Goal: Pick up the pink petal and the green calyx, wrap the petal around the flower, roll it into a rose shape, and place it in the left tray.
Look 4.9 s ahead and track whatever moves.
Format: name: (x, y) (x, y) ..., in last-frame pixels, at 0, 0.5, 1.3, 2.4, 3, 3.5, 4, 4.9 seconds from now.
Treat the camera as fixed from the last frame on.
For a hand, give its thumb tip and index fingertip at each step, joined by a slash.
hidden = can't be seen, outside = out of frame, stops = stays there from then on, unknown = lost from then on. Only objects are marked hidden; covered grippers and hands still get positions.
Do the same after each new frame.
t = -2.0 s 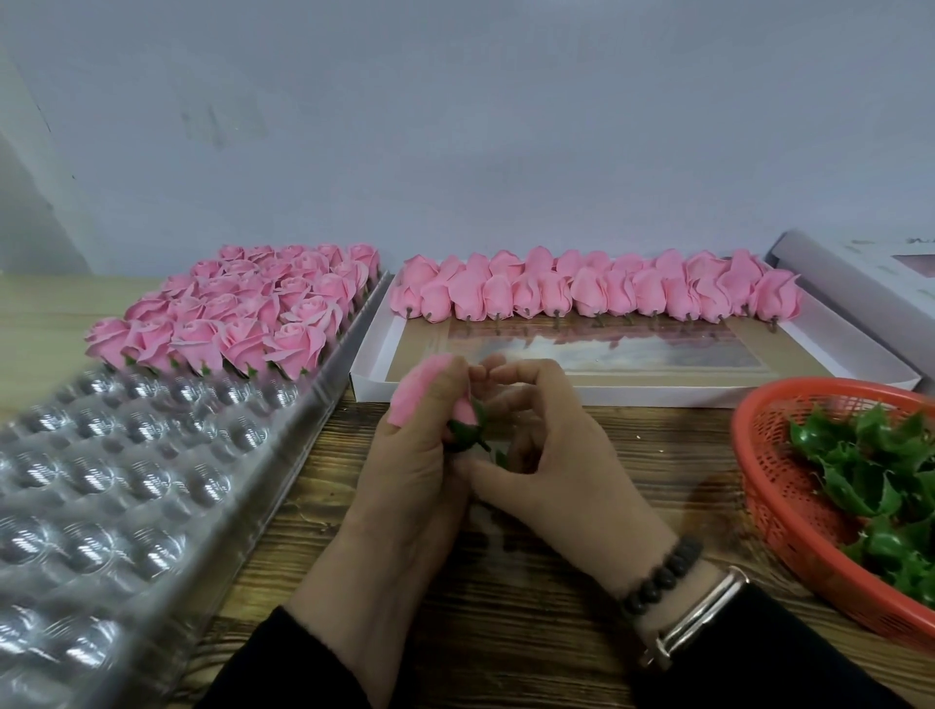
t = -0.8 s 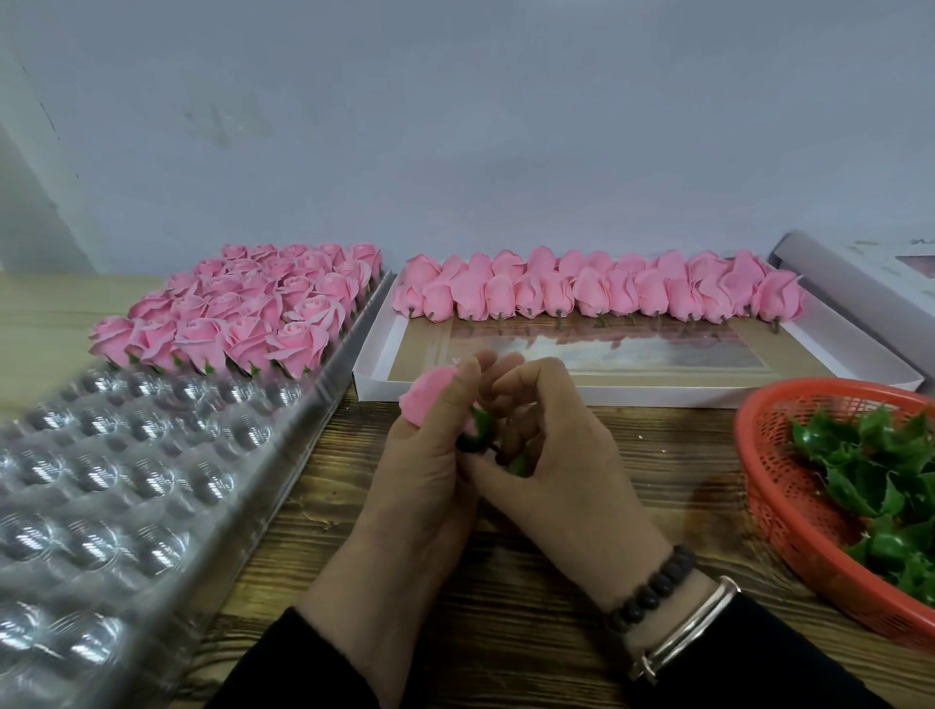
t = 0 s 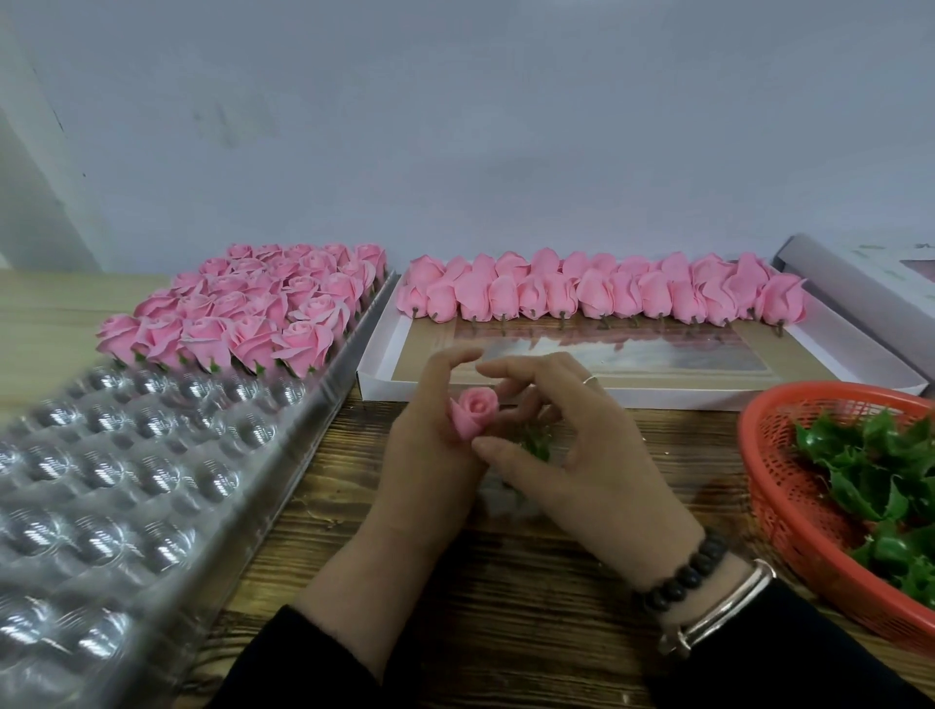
pink rose with green calyx: (473, 412) (508, 435) (507, 447) (501, 455) (529, 449) (534, 444) hidden hidden
left hand: (513, 418)/(495, 360) (547, 465)/(512, 320) (543, 470)/(558, 460) (546, 486)/(540, 480) (585, 474)/(585, 462) (568, 457)/(587, 461) (565, 428)/(588, 424) (560, 450)/(594, 432)
right hand: (470, 447)/(467, 374) (490, 440)/(492, 427) (484, 458)/(477, 460) (480, 464)/(488, 460) (524, 363)/(478, 368) (461, 459)/(451, 414) (475, 399)/(450, 404) (494, 409)/(455, 406)

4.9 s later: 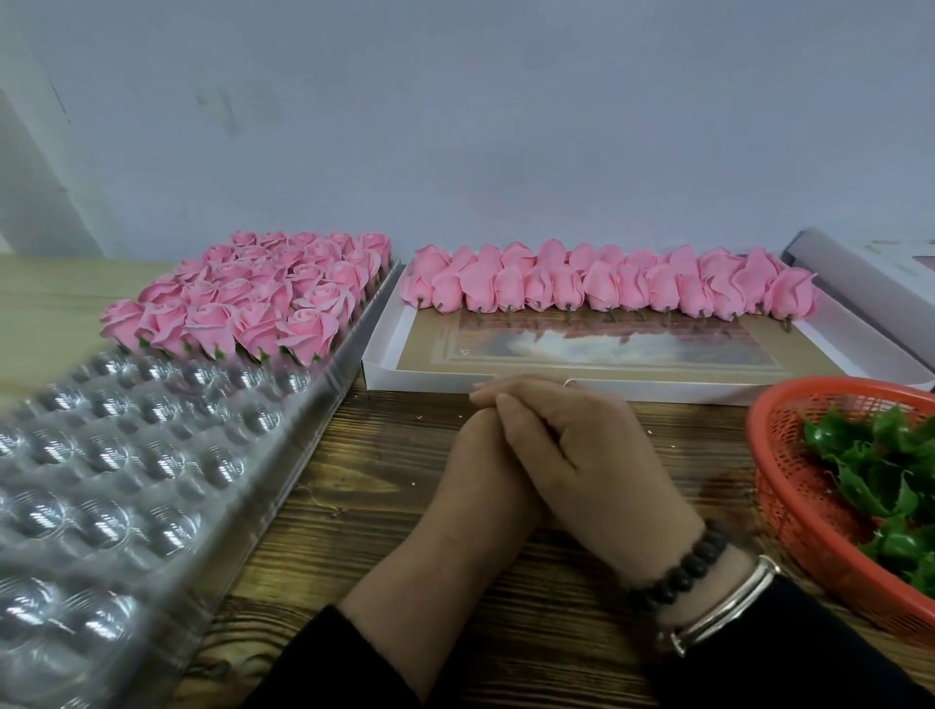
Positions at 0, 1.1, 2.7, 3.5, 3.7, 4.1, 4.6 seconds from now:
pink rose with green calyx: hidden (538, 424) (550, 435) (529, 425) (524, 423) (514, 418) (504, 409)
left hand: (566, 442)/(602, 423) (586, 431)/(600, 435) (578, 443)/(607, 436) (540, 408)/(584, 405) (581, 475)/(601, 442) (592, 445)/(578, 462) (575, 438)/(565, 437)
right hand: (501, 399)/(462, 395) (477, 453)/(468, 377) (486, 410)/(462, 409) (500, 389)/(464, 391) (490, 405)/(467, 421) (559, 349)/(495, 360) (500, 397)/(491, 377)

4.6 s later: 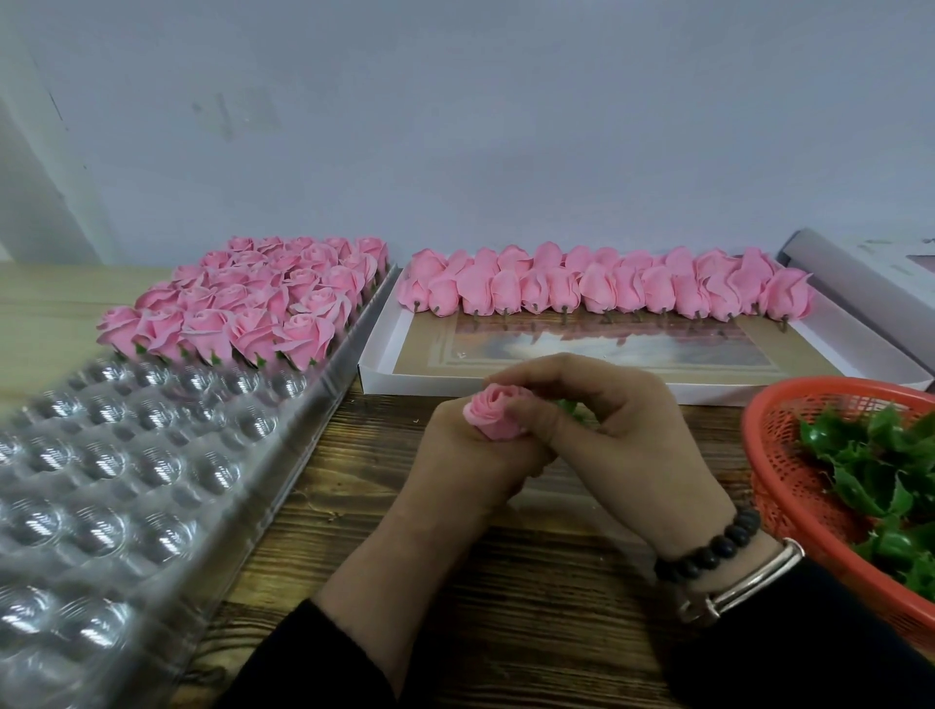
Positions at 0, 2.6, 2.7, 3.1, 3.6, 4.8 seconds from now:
pink rose with green calyx: (498, 412) hidden hidden (424, 387) (441, 405) (480, 389)
right hand: (494, 401)/(485, 381) (485, 416)/(446, 405) (481, 421)/(445, 379) (498, 408)/(504, 381) (474, 437)/(474, 400) (482, 431)/(511, 400)

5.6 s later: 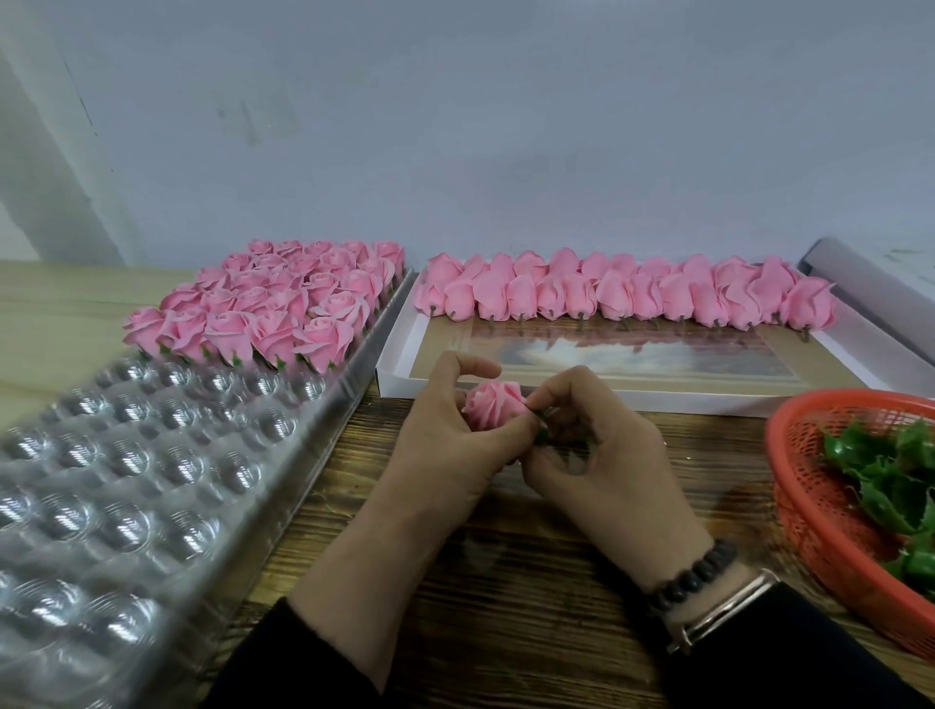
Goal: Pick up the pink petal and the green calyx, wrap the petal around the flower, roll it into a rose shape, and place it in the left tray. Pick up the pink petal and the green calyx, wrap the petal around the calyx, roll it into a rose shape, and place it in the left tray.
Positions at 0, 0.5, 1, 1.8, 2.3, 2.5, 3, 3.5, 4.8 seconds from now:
pink rose with green calyx: (495, 406) (315, 232) (72, 334) (118, 348) (124, 354) (120, 354) (116, 356) stops
left hand: (535, 422)/(509, 374) (387, 254)/(329, 189) (128, 359)/(71, 329) (144, 375)/(113, 343) (146, 380)/(112, 364) (148, 378)/(110, 365) (315, 177)/(283, 151) (555, 417)/(557, 449) (570, 421)/(562, 444)
right hand: (515, 452)/(525, 417) (513, 435)/(515, 389) (517, 441)/(508, 396) (512, 451)/(498, 403) (504, 445)/(495, 410) (584, 388)/(573, 382) (650, 381)/(641, 364) (630, 390)/(619, 374) (574, 286)/(588, 278)

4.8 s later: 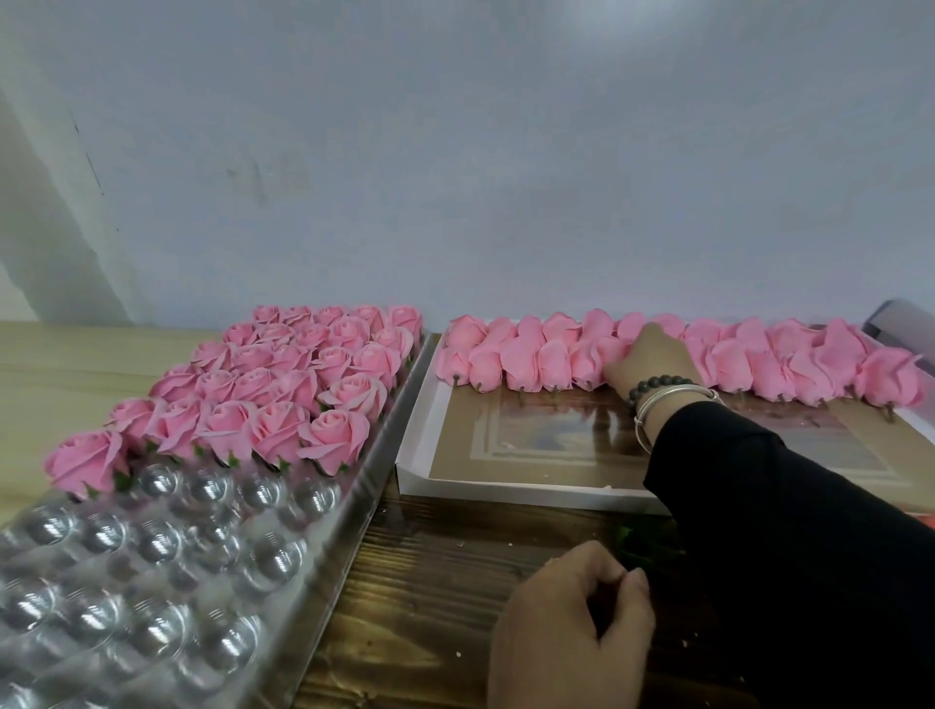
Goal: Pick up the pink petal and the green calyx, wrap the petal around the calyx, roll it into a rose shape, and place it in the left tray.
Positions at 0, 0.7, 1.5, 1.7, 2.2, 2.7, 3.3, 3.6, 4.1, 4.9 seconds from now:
pink rose bud: (617, 358) (659, 400) (680, 538) (588, 568) (550, 579) (549, 595) (553, 592) (555, 595) (560, 576) (696, 537)
pink rose bud: (587, 365) (616, 400) (637, 408) stops
left hand: (640, 556)/(636, 597) (635, 554)/(624, 612) (738, 621)/(740, 585) (719, 612)/(706, 564) (611, 556)/(643, 554) (613, 561)/(657, 573) (621, 567)/(659, 567) (621, 568)/(658, 571) (640, 611)/(608, 543) (679, 633)/(599, 493)
right hand: (613, 355)/(629, 347) (656, 405)/(672, 398) (667, 589)/(725, 580) (610, 632)/(642, 611) (553, 645)/(576, 590) (554, 645)/(574, 625) (548, 657)/(553, 612) (548, 655)/(548, 610) (581, 632)/(587, 547) (723, 550)/(730, 534)

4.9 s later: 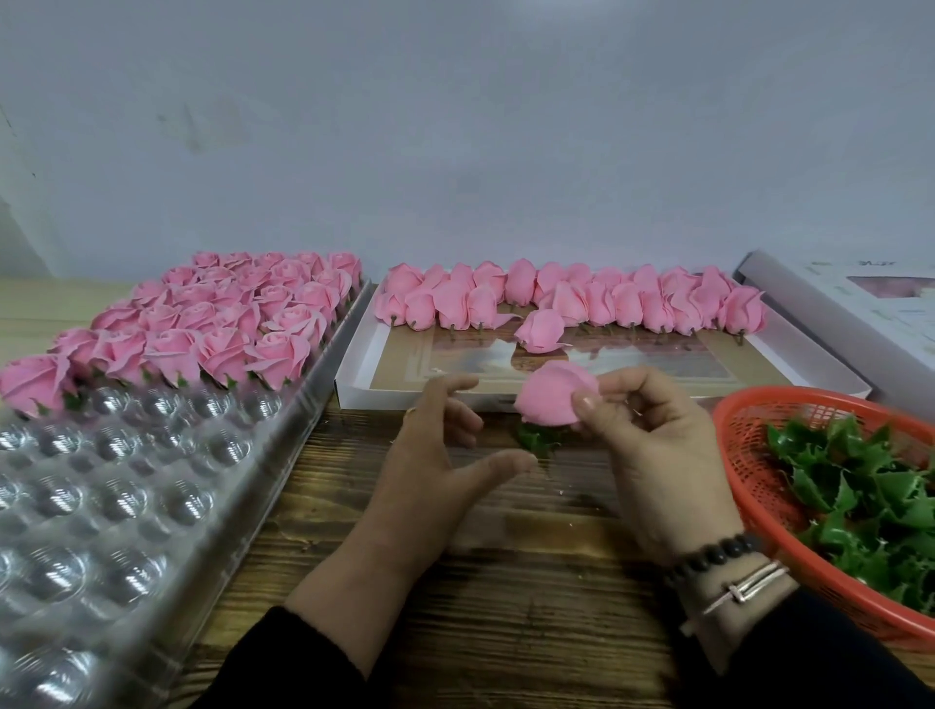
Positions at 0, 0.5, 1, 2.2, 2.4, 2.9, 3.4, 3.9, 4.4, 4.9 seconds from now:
pink rose bud: (555, 395) (573, 385) (532, 403) (522, 423) (525, 422) (529, 419) (529, 418) (527, 416) (537, 419) (514, 450)
green calyx: (536, 437) (542, 435) (480, 441) (486, 445) (488, 444) (489, 433) (486, 432) (485, 426) (501, 430) hidden
left hand: (544, 466)/(495, 380) (572, 437)/(546, 396) (514, 445)/(514, 417) (530, 447)/(522, 388) (528, 451)/(518, 385) (538, 452)/(500, 362) (518, 449)/(491, 360) (531, 451)/(530, 400) (541, 459)/(552, 406) (543, 461)/(555, 449)
right hand: (572, 401)/(577, 389) (585, 387)/(603, 386) (544, 406)/(556, 402) (521, 421)/(541, 426) (520, 420)/(540, 422) (528, 417)/(551, 424) (528, 414)/(555, 420) (528, 414)/(556, 420) (534, 413)/(558, 420) (491, 454)/(498, 452)

